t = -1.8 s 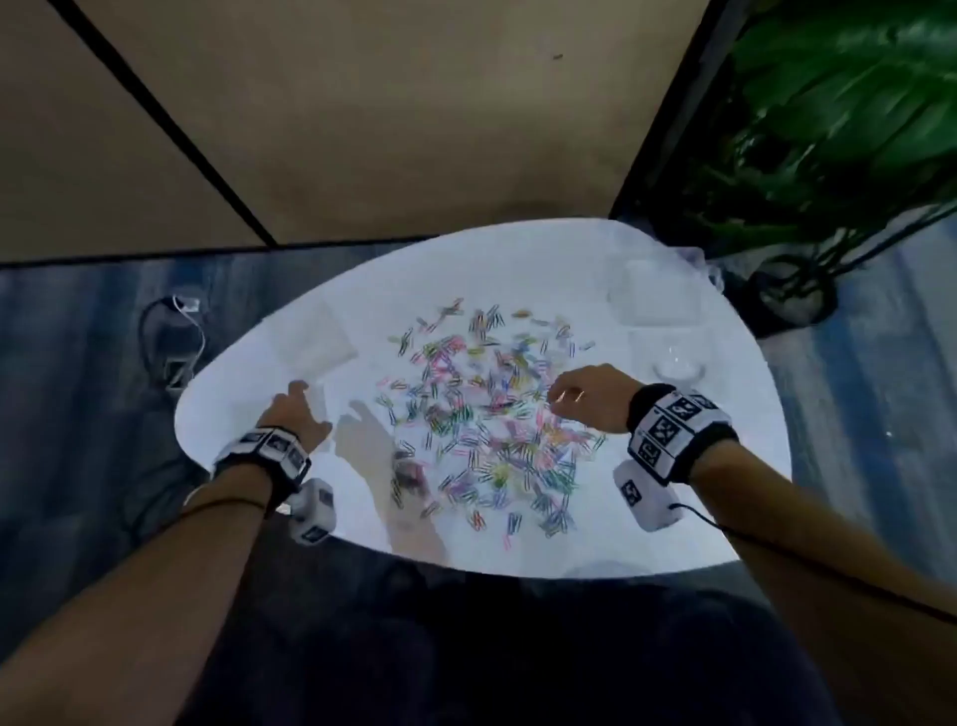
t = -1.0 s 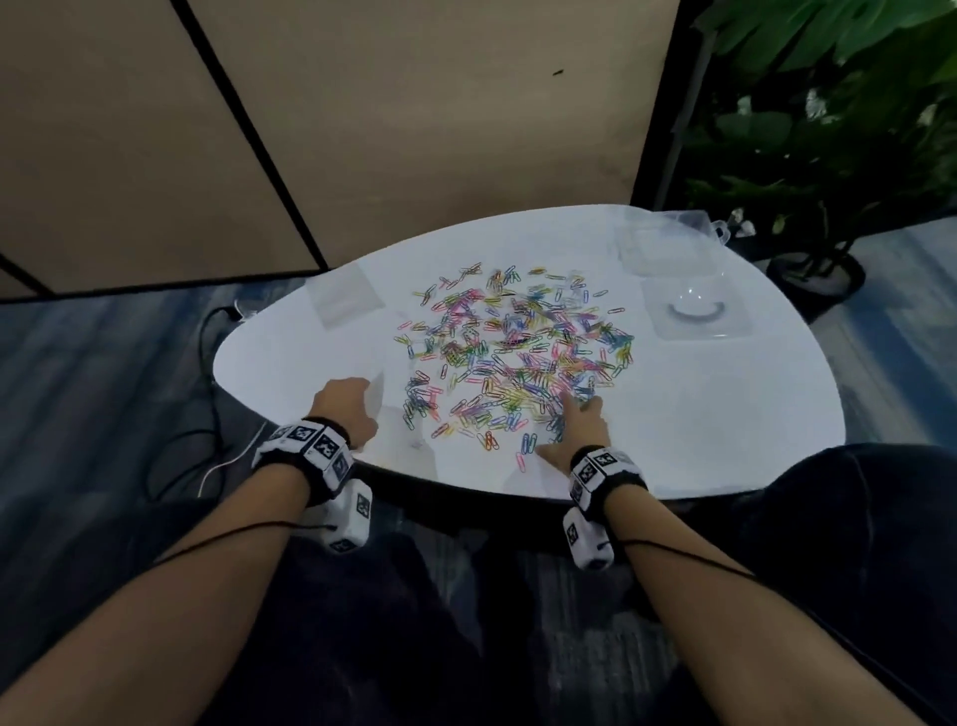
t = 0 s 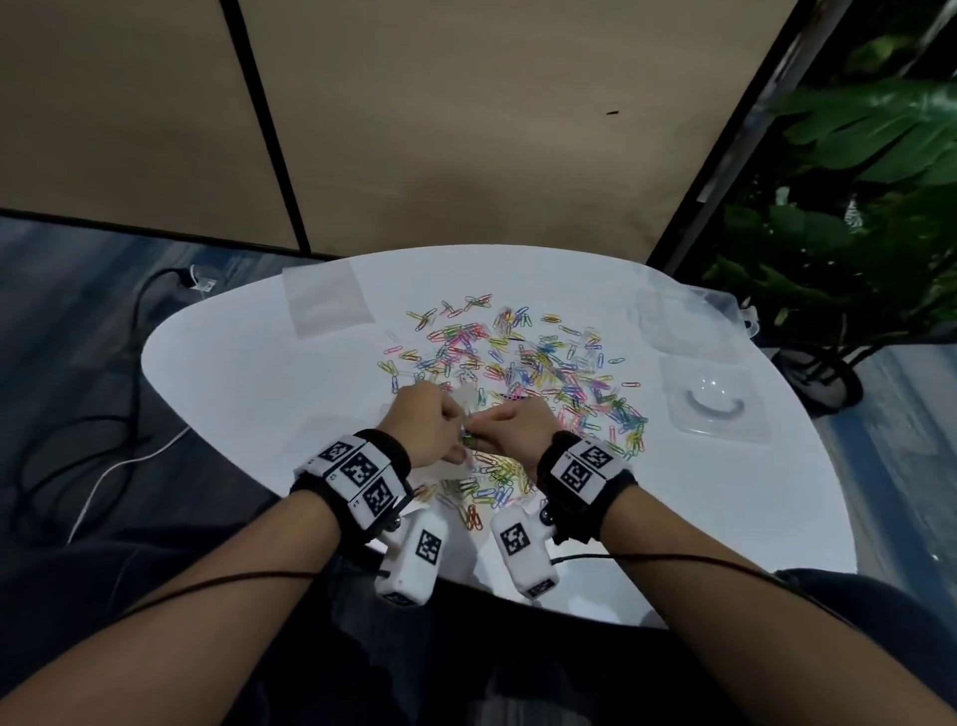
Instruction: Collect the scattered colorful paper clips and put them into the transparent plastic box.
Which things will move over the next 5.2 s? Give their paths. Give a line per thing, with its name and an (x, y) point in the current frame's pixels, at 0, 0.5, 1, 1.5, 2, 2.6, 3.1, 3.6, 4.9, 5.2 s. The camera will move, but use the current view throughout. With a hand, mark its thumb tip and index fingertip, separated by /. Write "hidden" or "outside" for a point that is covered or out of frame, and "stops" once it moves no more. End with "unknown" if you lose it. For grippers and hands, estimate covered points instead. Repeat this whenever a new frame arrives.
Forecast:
small clear plastic bag: (453, 434) (440, 444) (434, 423) (437, 429) (458, 429) (446, 441) (378, 354) (312, 410) (341, 435) (353, 428)
bunch of colorful paper clips: hidden hidden hidden (558, 448) (486, 403) (460, 417) hidden hidden hidden hidden
left hand: (449, 423)/(453, 437) (434, 414)/(440, 426) (424, 405)/(435, 407) (439, 413)/(442, 416) (455, 402)/(460, 413) (449, 396)/(463, 394) (334, 322)/(357, 321) (287, 380)/(312, 378) (330, 397)/(355, 396) (333, 420)/(357, 402)
right hand: (465, 430)/(467, 432) (470, 419)/(442, 420) (558, 509)/(573, 441) (573, 447)/(559, 445) (495, 395)/(490, 391) (468, 412)/(462, 416) (428, 377)/(411, 378) (422, 476)/(388, 453) (381, 394)/(365, 395) (424, 510)/(408, 499)

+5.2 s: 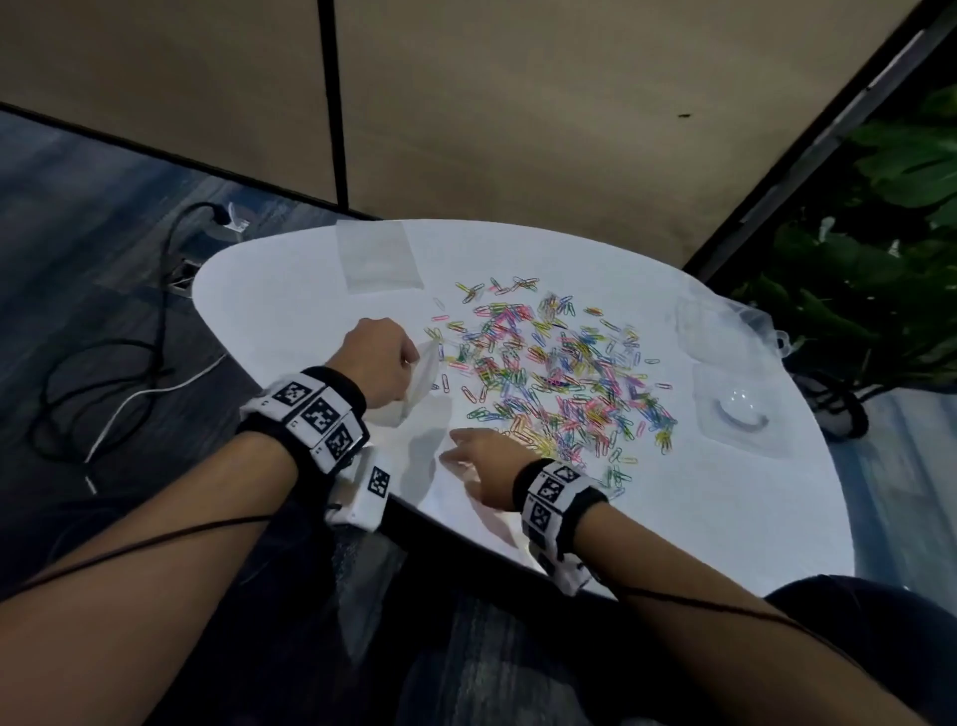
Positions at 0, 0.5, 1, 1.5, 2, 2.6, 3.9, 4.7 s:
small clear plastic bag: (414, 386) (426, 402) (438, 401) (432, 411) (440, 390) (436, 401) (432, 405) (366, 362)
bunch of colorful paper clips: hidden (490, 445) (449, 376) (448, 372) hidden hidden hidden hidden
bunch of colorful paper clips: hidden hidden hidden hidden hidden (515, 445) (442, 377) hidden
left hand: (396, 375)/(417, 362) (411, 380)/(430, 378) (421, 381)/(437, 392) (427, 372)/(448, 379) (420, 376)/(439, 372) (416, 384)/(435, 377) (418, 373)/(441, 387) (336, 320)/(357, 316)
right hand: (464, 475)/(447, 463) (497, 447)/(496, 450) (457, 367)/(451, 368) (450, 381)/(446, 380) (502, 407)/(491, 389) (508, 457)/(524, 419) (443, 393)/(442, 389) (439, 373)/(421, 363)

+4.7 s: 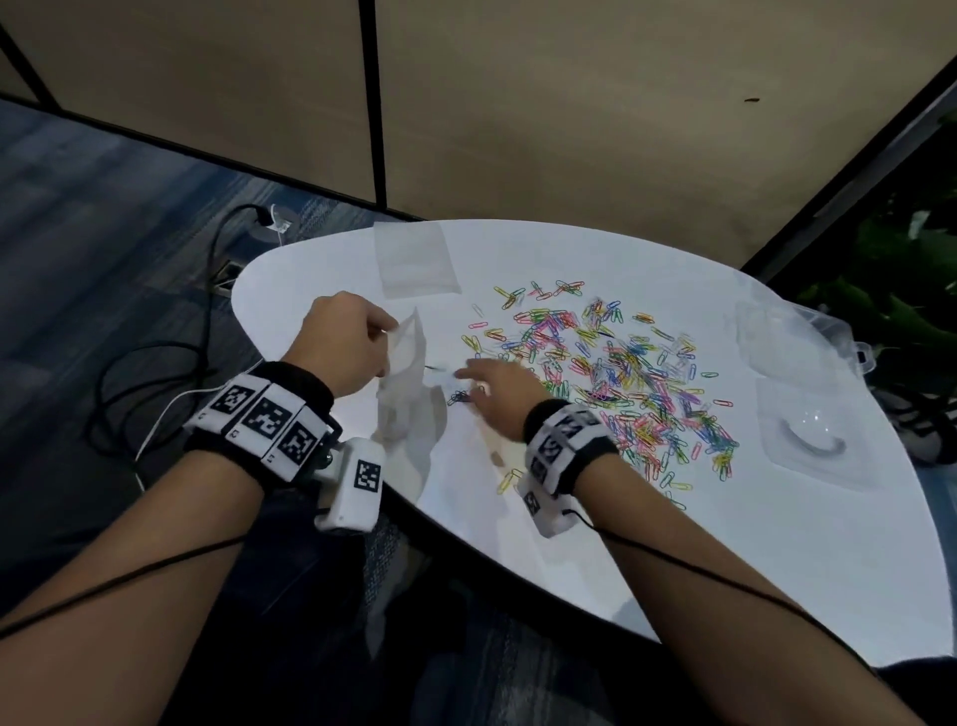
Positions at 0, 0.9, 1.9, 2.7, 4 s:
small clear plastic bag: (401, 377) (447, 410) (432, 417) (390, 378) (455, 434)
left hand: (371, 333)/(393, 328) (437, 384)/(449, 385) (431, 372)/(447, 374) (374, 341)/(389, 344) (447, 395)/(465, 404)
right hand: (477, 387)/(458, 376) (559, 405)/(556, 400) (456, 387)/(440, 386) (461, 434)/(460, 388) (471, 401)/(464, 401)

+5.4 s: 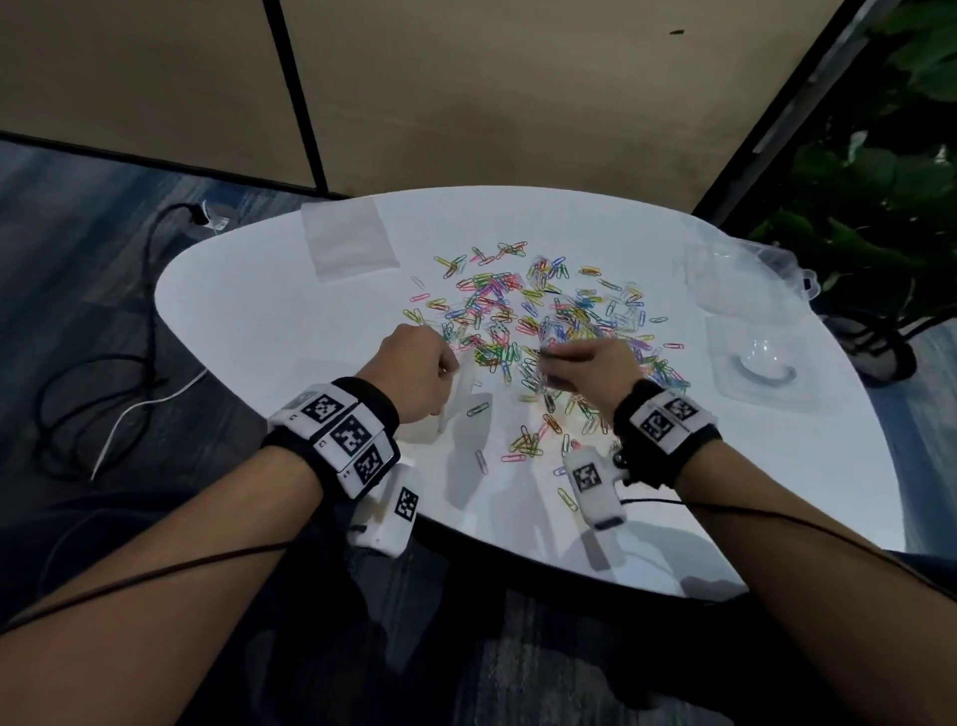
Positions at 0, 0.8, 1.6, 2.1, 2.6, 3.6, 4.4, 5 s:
small clear plastic bag: (440, 404) (494, 408) (472, 392) (474, 388) (470, 393) (457, 385) (462, 391) (471, 406)
bunch of colorful paper clips: (543, 364) (505, 381) hidden hidden hidden hidden hidden hidden
bunch of colorful paper clips: hidden hidden hidden hidden hidden hidden (564, 418) (501, 376)
left hand: (423, 380)/(436, 401) (494, 372)/(504, 364) (462, 366)/(476, 358) (456, 367)/(471, 361) (453, 367)/(471, 364) (436, 360)/(460, 355) (444, 372)/(465, 367) (459, 379)/(472, 387)
right hand: (542, 366)/(542, 354) (501, 392)/(501, 400) (577, 506)/(614, 423) (541, 434)/(558, 383) (572, 399)/(564, 406) (529, 378)/(495, 386) (589, 417)/(578, 422) (508, 365)/(500, 365)

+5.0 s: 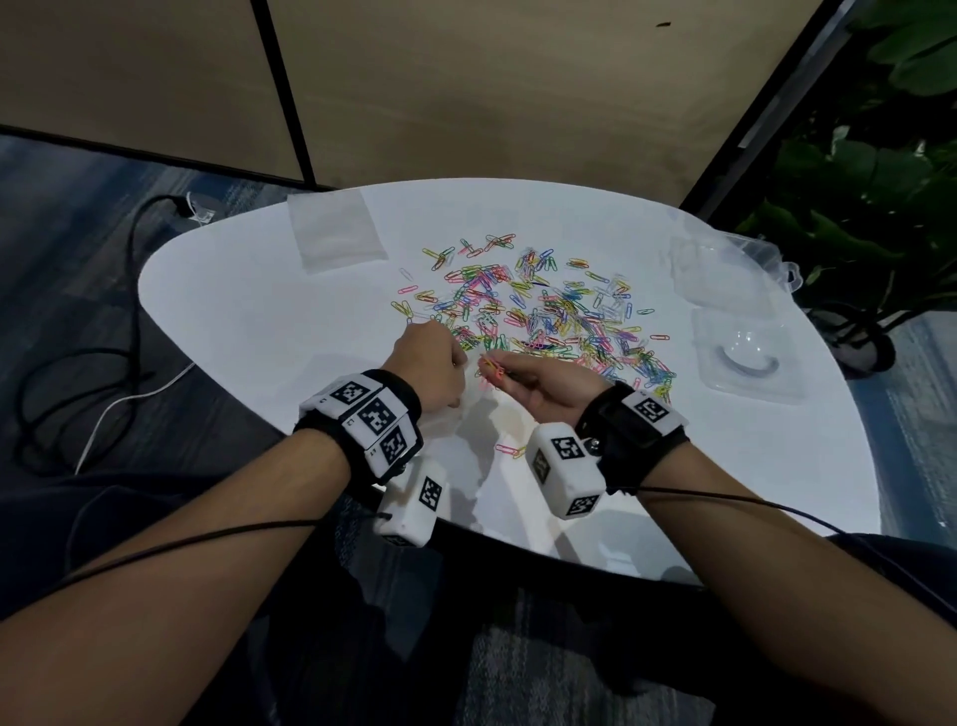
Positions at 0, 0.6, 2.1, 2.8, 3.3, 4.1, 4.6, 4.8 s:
small clear plastic bag: (459, 397) (463, 413) (466, 387) (462, 404) (446, 405) (379, 389) (383, 387) (394, 382)
bunch of colorful paper clips: hidden hidden hidden hidden hidden (471, 348) (479, 346) (512, 331)
left hand: (447, 370)/(459, 378) (460, 364)/(473, 361) (456, 360)/(470, 362) (463, 358)/(477, 370) (448, 353)/(467, 355) (353, 342)/(377, 350) (364, 344)/(384, 345) (376, 344)/(394, 345)
right hand: (496, 356)/(487, 356) (482, 382)/(466, 379) (572, 369)/(575, 374) (475, 381)/(463, 372) (497, 363)/(472, 359) (468, 367)/(478, 329) (489, 346)/(488, 355) (509, 326)/(511, 333)

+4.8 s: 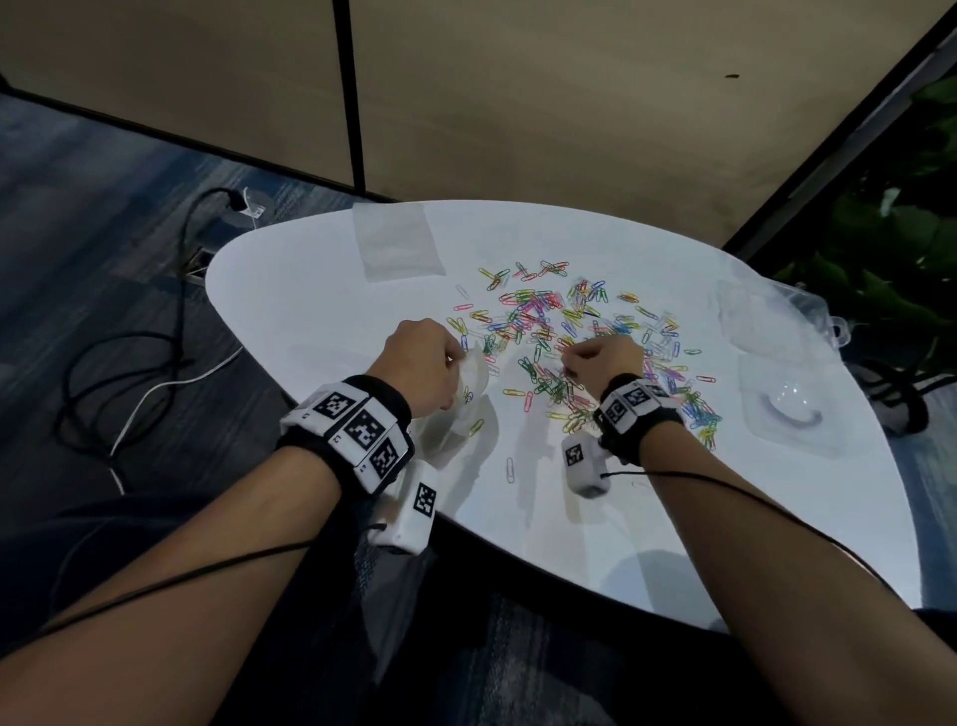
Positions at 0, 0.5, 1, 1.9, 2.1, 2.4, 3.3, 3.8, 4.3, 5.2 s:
small clear plastic bag: (459, 401) (460, 417) (438, 394) (451, 396) (462, 396) (468, 396) (465, 398) (474, 399) (500, 402) (511, 390)
bunch of colorful paper clips: (567, 359) (474, 374) hidden hidden hidden hidden hidden hidden hidden hidden
bunch of colorful paper clips: hidden hidden hidden (574, 408) (594, 392) (517, 370) hidden hidden hidden hidden
left hand: (447, 362)/(461, 364) (455, 363)/(472, 370) (417, 350)/(437, 349) (431, 357)/(453, 372) (446, 364)/(469, 383) (453, 369)/(471, 381) (449, 362)/(469, 363) (465, 371)/(482, 376) (490, 370)/(507, 371) (492, 362)/(510, 361)
right hand: (564, 354)/(565, 360) (477, 376)/(475, 376) (500, 368)/(482, 355) (585, 404)/(579, 411) (593, 387)/(591, 387) (522, 362)/(516, 360) (528, 455)/(514, 413) (600, 429)/(584, 407) (606, 372)/(605, 367) (576, 418)/(550, 396)

